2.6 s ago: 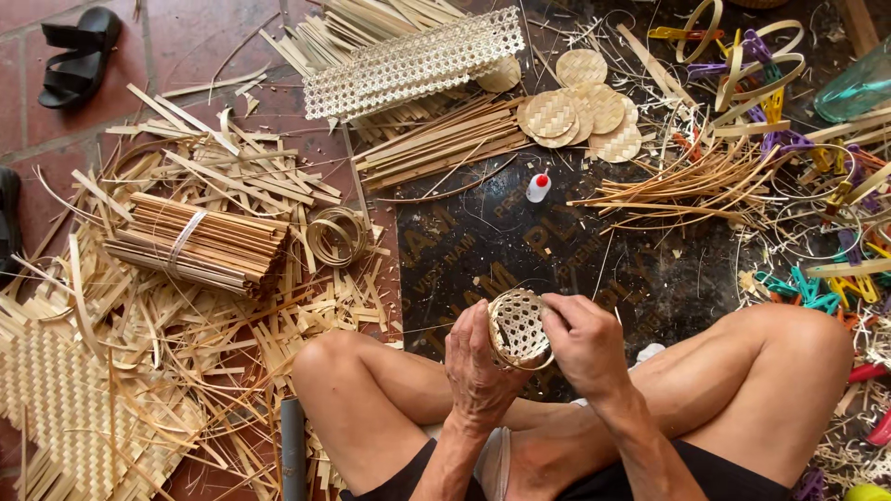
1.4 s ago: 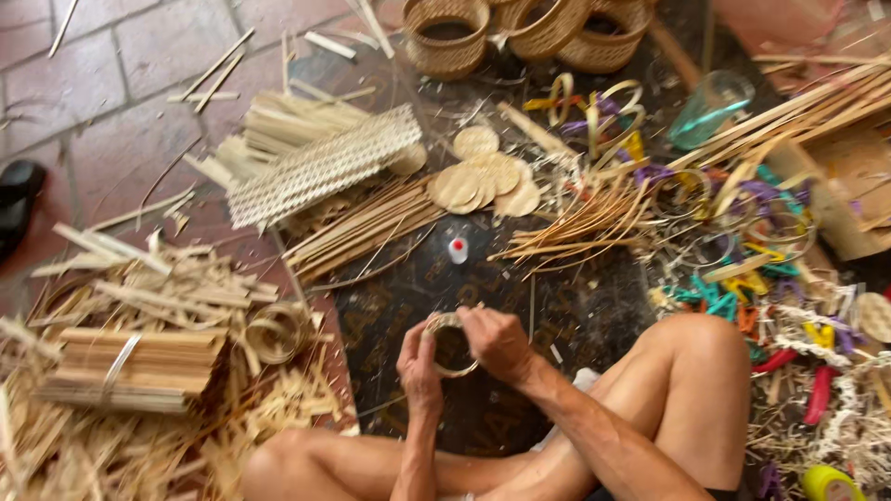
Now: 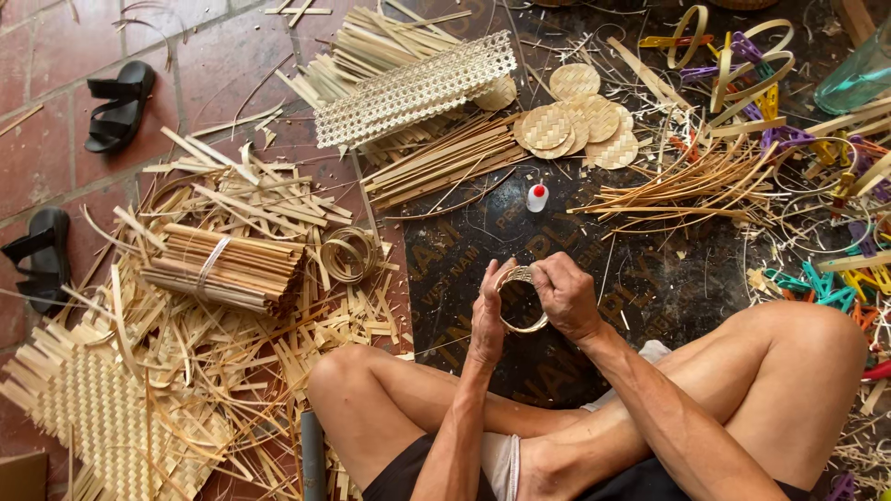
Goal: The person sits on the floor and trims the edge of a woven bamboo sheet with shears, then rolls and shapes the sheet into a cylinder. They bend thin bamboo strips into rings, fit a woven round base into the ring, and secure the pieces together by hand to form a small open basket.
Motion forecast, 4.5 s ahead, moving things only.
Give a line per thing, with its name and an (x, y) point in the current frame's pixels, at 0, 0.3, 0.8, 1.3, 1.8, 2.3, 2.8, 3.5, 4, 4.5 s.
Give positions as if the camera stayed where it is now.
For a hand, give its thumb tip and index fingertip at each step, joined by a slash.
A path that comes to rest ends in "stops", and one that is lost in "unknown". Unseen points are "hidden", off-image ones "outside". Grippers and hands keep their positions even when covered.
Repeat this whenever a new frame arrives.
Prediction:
woven bamboo lattice cylinder: (522, 298) (522, 300) (523, 304) (525, 299) (520, 291) (479, 289) (469, 292) (469, 292) (478, 293) (482, 298)
flat bamboo ring: hidden hidden hidden hidden hidden (341, 244) (428, 240) (487, 317) (481, 297) (483, 300)
left hand: (488, 288)/(513, 264) (489, 284)/(509, 263) (489, 285)/(515, 272) (481, 277)/(494, 261) (488, 308)/(498, 306) (497, 315)/(496, 310) (420, 312)/(423, 296) (461, 306)/(455, 295) (455, 293)/(449, 281) (455, 282)/(462, 272)
right hand: (524, 259)/(528, 258) (526, 268)/(528, 257) (530, 273)/(531, 265) (542, 261)/(536, 256) (519, 308)/(520, 298) (363, 244)/(371, 237) (433, 217)/(422, 206) (492, 293)/(486, 278) (483, 271)/(484, 261) (483, 270)/(485, 266)

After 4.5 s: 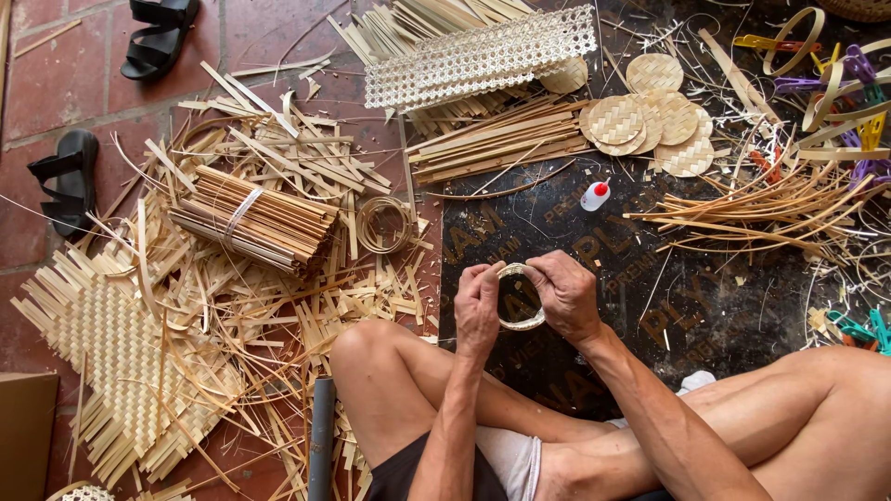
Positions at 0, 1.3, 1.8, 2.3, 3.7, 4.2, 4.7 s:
woven bamboo lattice cylinder: (519, 296) (516, 302) (521, 302) (524, 299) (534, 306) (533, 314) (532, 314)
flat bamboo ring: (519, 298) (516, 304) (521, 302) (524, 301) (534, 308) (533, 315) (532, 316)
left hand: (492, 275)/(500, 264) (485, 272)/(516, 274) (477, 294)/(473, 280) (498, 310)/(493, 295) (520, 306)/(494, 279) (505, 289)/(514, 280) (514, 285)/(515, 291)
right hand: (527, 267)/(529, 263) (527, 267)/(528, 272) (566, 271)/(556, 266) (552, 287)/(547, 288) (550, 282)/(531, 238) (553, 290)/(546, 242) (548, 285)/(541, 245)

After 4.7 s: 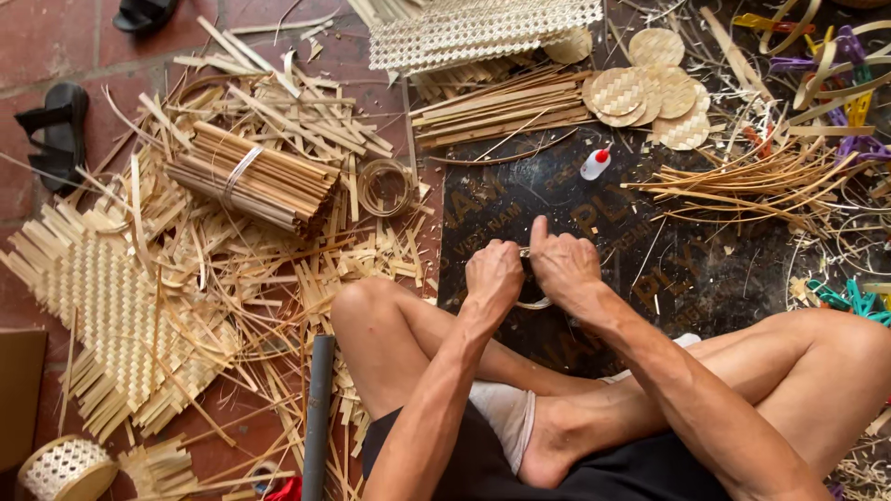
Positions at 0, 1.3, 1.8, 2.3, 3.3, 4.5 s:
woven bamboo lattice cylinder: (529, 278) (525, 299) (535, 305) (536, 288) (528, 293) (542, 291)
flat bamboo ring: (529, 280) (525, 290) (554, 303) (536, 285) hidden hidden
left hand: (511, 251)/(512, 257) (501, 278)/(504, 276) (510, 295)/(517, 279) (507, 295)/(498, 280) (484, 305)/(491, 292) (507, 331)/(531, 316)
right hand: (546, 249)/(541, 211) (542, 286)/(550, 286) (600, 298)/(599, 281) (572, 284)/(567, 279) (730, 235)/(733, 238) (829, 394)/(837, 405)

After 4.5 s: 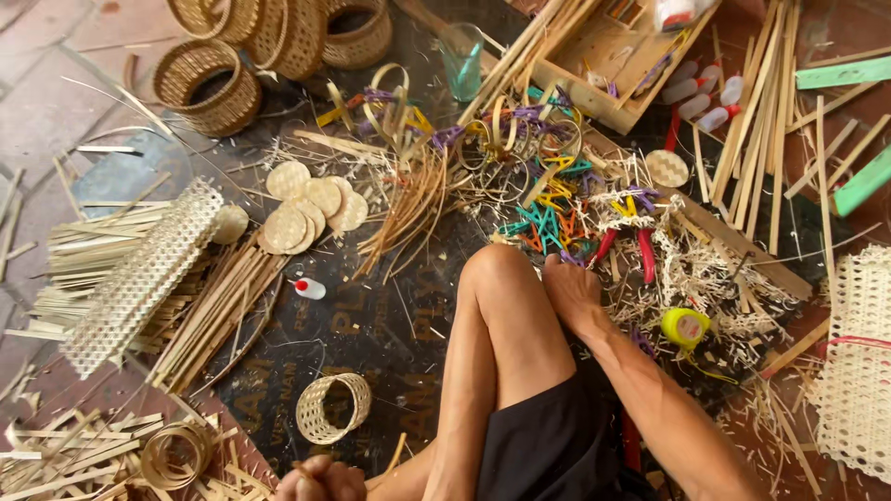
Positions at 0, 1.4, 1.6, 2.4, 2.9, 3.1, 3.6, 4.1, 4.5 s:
thin bamboo strip: (394, 455) (337, 483) (345, 481) (374, 498) (353, 466) outside outside outside (322, 494)
dark metal pliers: hidden (463, 400) (473, 410) (461, 464) (453, 410) (437, 434) (433, 396) (441, 411) (451, 432)
left hand: (320, 451)/(330, 421) (379, 434)/(385, 422) (391, 438)/(391, 428) (420, 475)/(419, 476) (349, 493)/(356, 486) outside (345, 446)/(346, 434) (358, 450)/(362, 440) (380, 458)/(381, 458)
right hand: (545, 270)/(555, 271) (465, 425)/(428, 381) (472, 439)/(445, 410) (465, 477)/(455, 458) (443, 440)/(429, 423) (433, 470)/(416, 452) (433, 415)/(388, 375) (437, 439)/(402, 414) (444, 457)/(425, 435)

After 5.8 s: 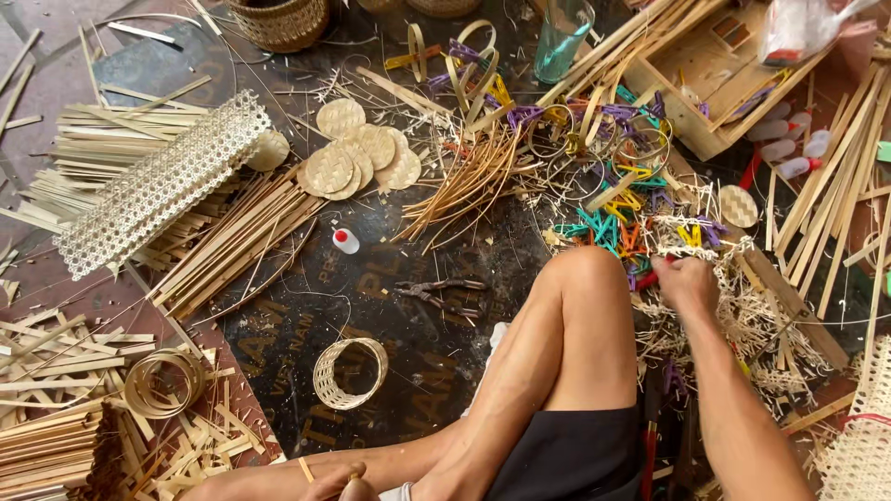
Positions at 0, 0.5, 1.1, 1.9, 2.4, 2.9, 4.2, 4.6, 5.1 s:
woven bamboo lattice cylinder: (349, 373) (349, 373) (349, 373) (349, 373) (349, 373) (349, 373) (349, 373) (346, 341) (336, 345)
thin bamboo strip: (309, 475) (355, 451) (420, 416) (261, 492) (220, 485) (183, 461) (508, 246) (451, 304) (400, 341)
red-handled pruning shears: (665, 267) (784, 272) (589, 350) (454, 447) (405, 446) (432, 269) (449, 253) stops
left hand: (367, 477)/(366, 456) (381, 462)/(378, 432) (428, 426)/(434, 406) (356, 459)/(342, 456) (314, 454)/(294, 452) (223, 485)/(208, 473) (371, 368)/(367, 373) (329, 383)/(333, 364) (294, 419)/(296, 390)
right hand: (660, 250)/(663, 273) (788, 286)/(777, 285) (614, 362)/(617, 315) (471, 455)/(434, 394) (436, 434)/(390, 397) (446, 289)/(430, 259) (580, 212)/(566, 217) (514, 230)/(498, 240) (472, 250)/(452, 260)

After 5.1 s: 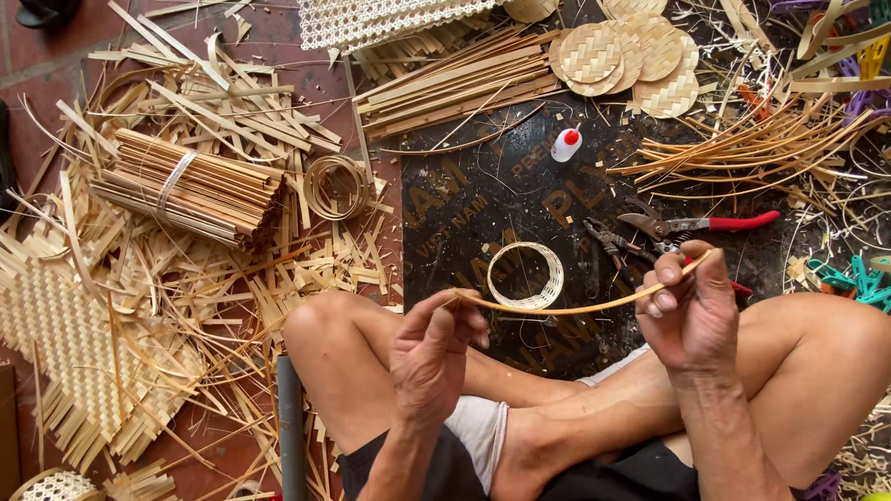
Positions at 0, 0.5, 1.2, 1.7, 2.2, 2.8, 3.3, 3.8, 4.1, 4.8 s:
thin bamboo strip: (585, 309) (567, 318) (525, 253) (522, 251) (523, 248) (521, 250) (514, 257) (519, 260) (523, 269) (533, 279)
left hand: (448, 322)/(459, 294) (433, 338)/(445, 319) (522, 345)/(528, 328) (520, 337)/(526, 316) (525, 325)/(530, 305) (520, 319)/(526, 308) (508, 314)/(512, 317) (507, 326)/(513, 307) (514, 332)/(513, 318) (520, 336)/(525, 309)
right hand: (722, 258)/(690, 255) (684, 254)/(657, 246) (564, 329)/(560, 316) (560, 331)/(559, 316) (564, 329)/(556, 311) (558, 331)/(552, 311) (556, 336)/(549, 318) (547, 332)/(536, 309) (547, 329)/(538, 325) (578, 345)/(576, 338)

